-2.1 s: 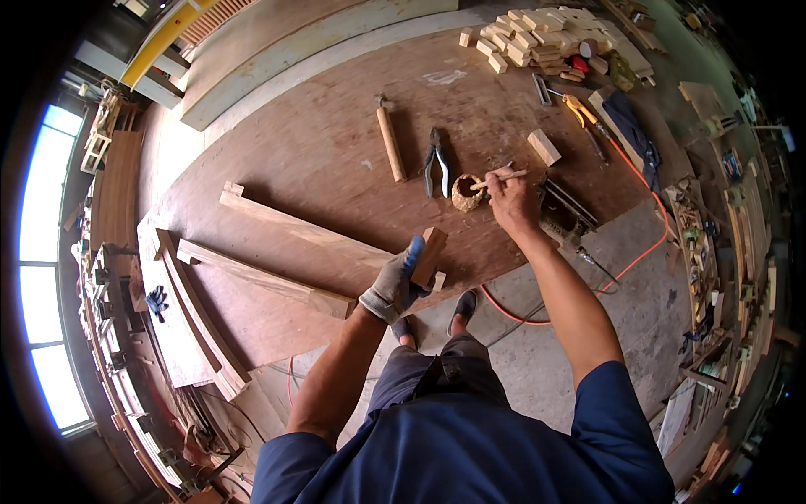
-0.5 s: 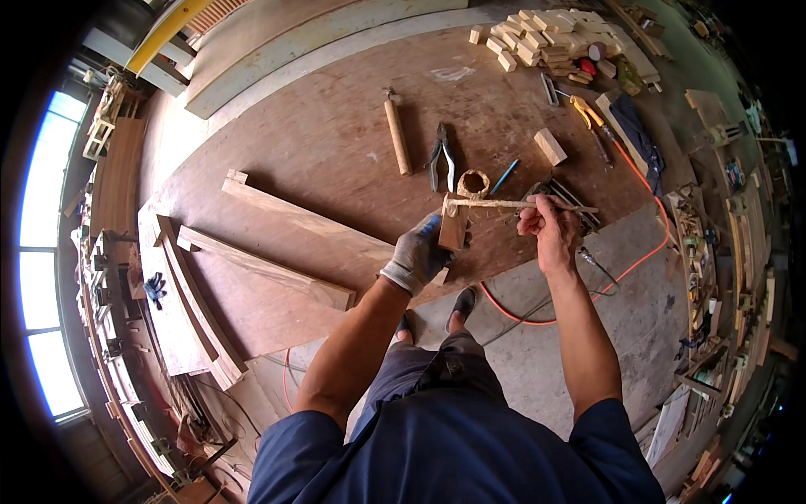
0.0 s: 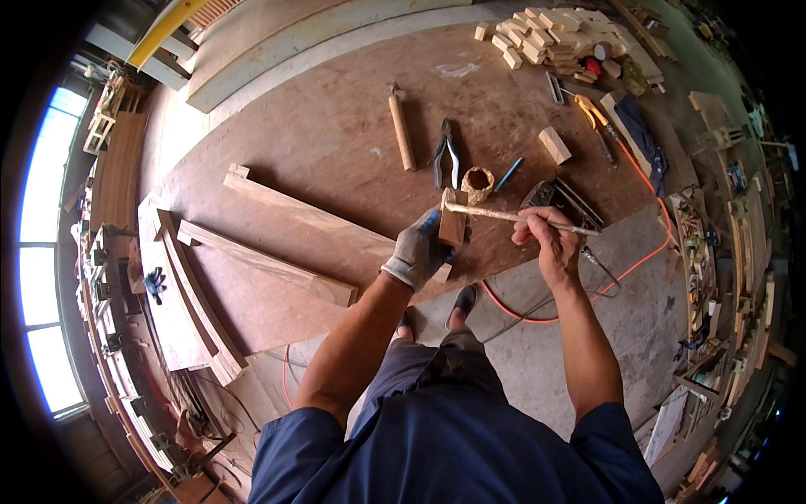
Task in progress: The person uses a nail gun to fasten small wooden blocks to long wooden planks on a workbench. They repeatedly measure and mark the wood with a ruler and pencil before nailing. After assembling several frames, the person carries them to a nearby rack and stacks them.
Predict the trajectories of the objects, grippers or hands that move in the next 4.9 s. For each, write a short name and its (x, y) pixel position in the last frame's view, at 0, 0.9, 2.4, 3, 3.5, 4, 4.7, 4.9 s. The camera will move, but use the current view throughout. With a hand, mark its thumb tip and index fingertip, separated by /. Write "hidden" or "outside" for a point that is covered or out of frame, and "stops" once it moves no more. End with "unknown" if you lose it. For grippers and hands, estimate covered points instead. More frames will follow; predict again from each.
thin wooden glue stick: (521, 219) (509, 174) (526, 226) (523, 229) (530, 235) (522, 230) (510, 160) (510, 160)
left hand: (437, 211)/(456, 207) (429, 215)/(447, 210) (427, 212)/(449, 208) (428, 211)/(449, 207) (426, 209)/(445, 204) (425, 211)/(444, 204) (419, 275)/(441, 258) (425, 275)/(446, 260)
right hand: (535, 216)/(523, 215) (501, 169)/(500, 175) (543, 222)/(530, 223) (534, 224)/(522, 226) (546, 224)/(533, 226) (542, 221)/(526, 224) (495, 210)/(497, 200) (542, 216)/(544, 209)

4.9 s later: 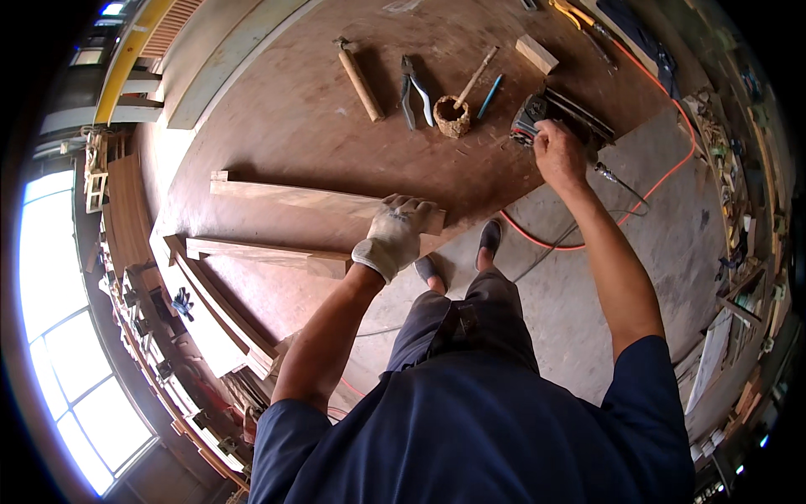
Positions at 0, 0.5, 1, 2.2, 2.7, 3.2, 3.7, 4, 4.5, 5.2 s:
small wooden block: hidden hidden hidden hidden hidden hidden hidden (415, 208) (397, 216) (406, 213)
gray and red nail gun: (562, 123) (558, 124) (555, 140) (504, 239) (500, 236) (503, 239) (475, 208) (393, 181) (338, 188) (329, 197)
left hand: (417, 228)/(436, 207) (423, 233)/(434, 200) (436, 218)/(438, 211) (439, 225)/(435, 217) (449, 233)/(432, 219) (441, 228)/(433, 219) (437, 225)/(441, 206) (453, 220)/(454, 205) (425, 167)/(444, 157) (430, 157)/(435, 157)
right hand: (539, 135)/(539, 127) (551, 141)/(555, 114) (557, 155)/(562, 135) (496, 259)/(496, 249) (492, 256)/(493, 244) (499, 257)/(498, 244) (496, 223)/(495, 205) (441, 190)/(450, 184) (390, 188)/(415, 177) (383, 191)/(397, 177)

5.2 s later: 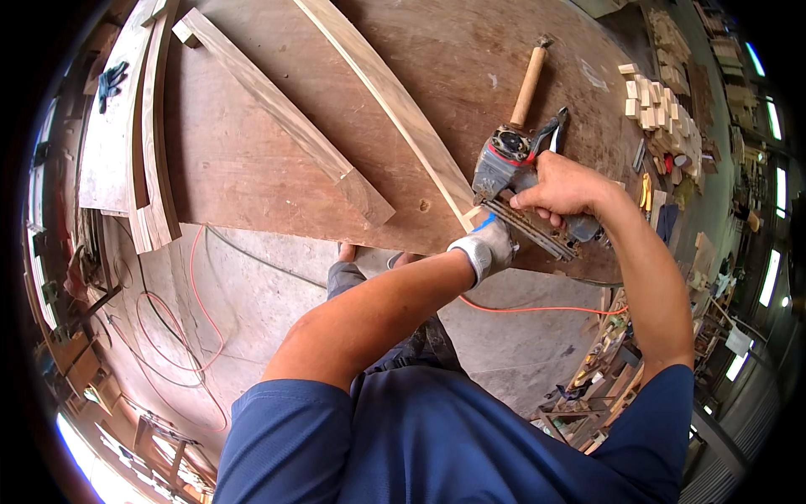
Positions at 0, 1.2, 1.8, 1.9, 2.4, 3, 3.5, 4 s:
small wooden block: (477, 218) (475, 216) hidden hidden hidden hidden hidden (444, 176)
gray and red nail gun: (516, 179) (544, 175) (595, 258) (595, 245) (589, 230) (596, 243) stops
long curved wooden plank: (395, 101) (395, 101) (395, 101) (395, 101) (384, 101) (375, 67) (371, 41) (365, 46)
long curved wooden plank: (285, 113) (285, 113) (285, 113) (285, 113) (285, 113) (285, 113) (272, 91) (279, 103)
left hand: (528, 197)/(534, 204) (496, 228)/(502, 220) (460, 211)/(470, 204) (455, 209)/(465, 203) (462, 210)/(462, 205) (350, 153)/(360, 114) (293, 131)/(283, 125) (286, 131)/(286, 129)
right hand: (519, 206)/(546, 214) (546, 213)/(564, 220) (586, 272)/(597, 275) (588, 257)/(599, 256) (573, 244)/(590, 231) (457, 205)/(476, 185) (434, 135)/(442, 122) (363, 222)/(397, 190)

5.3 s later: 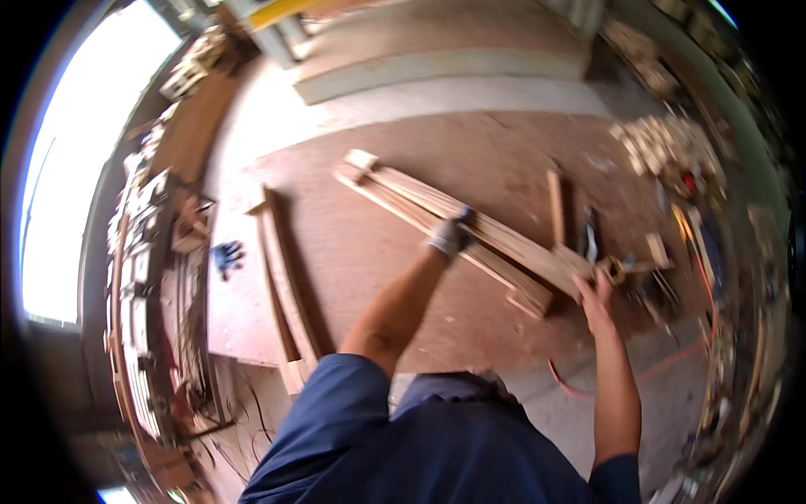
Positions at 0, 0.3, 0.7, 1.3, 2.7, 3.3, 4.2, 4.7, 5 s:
long curved wooden plank: (435, 229) (435, 229) (435, 229) (421, 246) (430, 288) (428, 281) (424, 274) (503, 407) (504, 474)
long curved wooden plank: (472, 223) (474, 231) (460, 223) (451, 230) (470, 271) (463, 265) (459, 263) (507, 398) (504, 464)
long curved wooden plank: (288, 287) (288, 287) (288, 287) (288, 287) (277, 301) (316, 274) (329, 291) (329, 300) (403, 354)
long curved wooden plank: (268, 295) (268, 295) (268, 295) (268, 295) (268, 295) (308, 280) (320, 291) (312, 294) (384, 335)
left hand: (463, 210)/(467, 214) (468, 258)/(469, 263) (430, 314)/(434, 317) (341, 318)/(321, 310) (293, 317)/(279, 315) (343, 306)/(319, 300) (340, 328)/(301, 307) (333, 322)/(307, 304) (379, 394)/(365, 357)
right hand: (574, 276)/(578, 269) (569, 276)/(571, 273) (554, 270)/(562, 262) (499, 302)/(508, 259) (484, 329)/(505, 285) (480, 332)/(503, 287) (467, 319)/(488, 290) (496, 435)/(523, 418) (481, 493)/(507, 484)

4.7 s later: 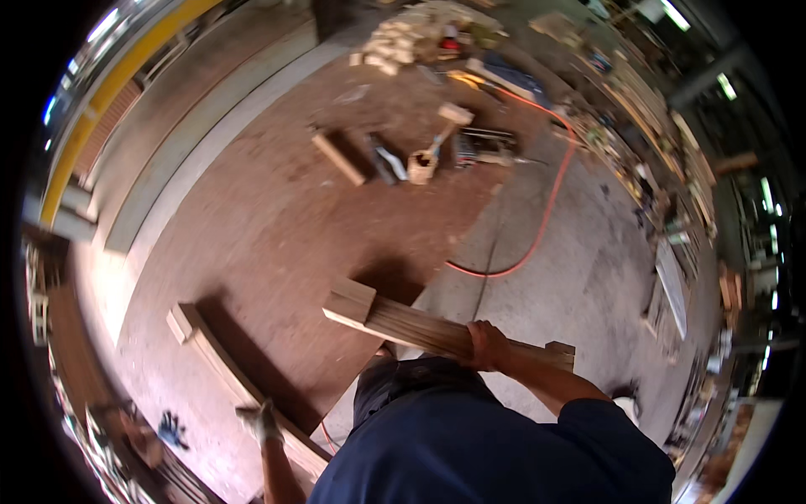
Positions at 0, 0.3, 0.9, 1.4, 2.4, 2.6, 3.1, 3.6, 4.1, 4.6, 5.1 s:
long curved wooden plank: (435, 340) (493, 381) (527, 384) (538, 385) (617, 302) (634, 281) (651, 240) (664, 200) (686, 191) stops
long curved wooden plank: (440, 329) (493, 372) (529, 383) (541, 393) (619, 310) (637, 288) (654, 246) (667, 203) (689, 193) stops
long curved wooden plank: (249, 391) (328, 376) (485, 296) (542, 263) (610, 218) (620, 194) (638, 168) (655, 147) (657, 133) (667, 138) (689, 156)
long curved wooden plank: (238, 398) (323, 380) (498, 286) (557, 250) (619, 206) (629, 183) (645, 158) (661, 138) (662, 125) (671, 131) (691, 152)
left hand: (269, 404)/(240, 409) (348, 421)/(308, 406) (470, 326)/(458, 292) (527, 278)/(520, 252) (595, 243)/(595, 216) (616, 213)/(601, 193) (638, 184)/(627, 165) (658, 161)/(648, 140) (658, 141)/(650, 123) (668, 146)/(663, 126) (687, 148)/(689, 140)
right hand: (464, 362)/(469, 330) (513, 408)/(524, 382) (530, 406)/(544, 399) (538, 397)/(541, 410) (624, 313)/(624, 323) (645, 282)/(645, 299) (665, 240)/(667, 250) (681, 205)/(684, 207) (701, 193)/(707, 191) (704, 189)/(710, 186) (700, 193)/(705, 195)

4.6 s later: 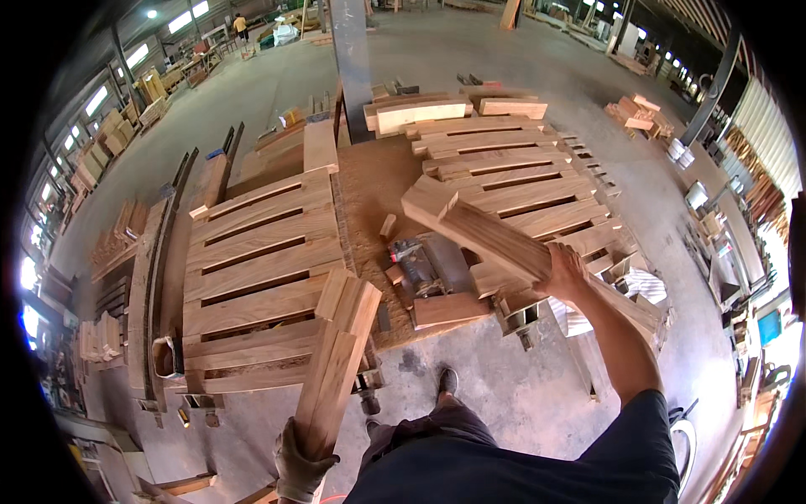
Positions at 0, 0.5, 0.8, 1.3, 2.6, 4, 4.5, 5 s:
long curved wooden plank: (519, 261) (513, 232) stops
long curved wooden plank: (529, 247) (522, 220) (528, 217) stops
long curved wooden plank: (334, 384) (415, 351) (447, 325) (514, 278) (510, 296) hidden hidden hidden
long curved wooden plank: (316, 377) (408, 335) (451, 303) (530, 260) (519, 287) hidden hidden hidden
glue-crusted square bucket: (167, 358) (167, 358) (167, 358) (167, 358) (167, 358) (171, 357) (161, 352) (156, 346)
left hand: (339, 463)/(290, 422) (374, 408)/(361, 353) (414, 339)/(432, 290) (505, 275)/(532, 254) (409, 372)/(405, 342) (187, 377)/(185, 379) (176, 371)/(173, 370) (173, 364)/(162, 356)
right hand: (536, 286)/(548, 245) (535, 247)/(548, 221) (544, 245)/(555, 223) (558, 319)/(571, 278) (523, 296)/(523, 273) (319, 401)/(311, 364) stops

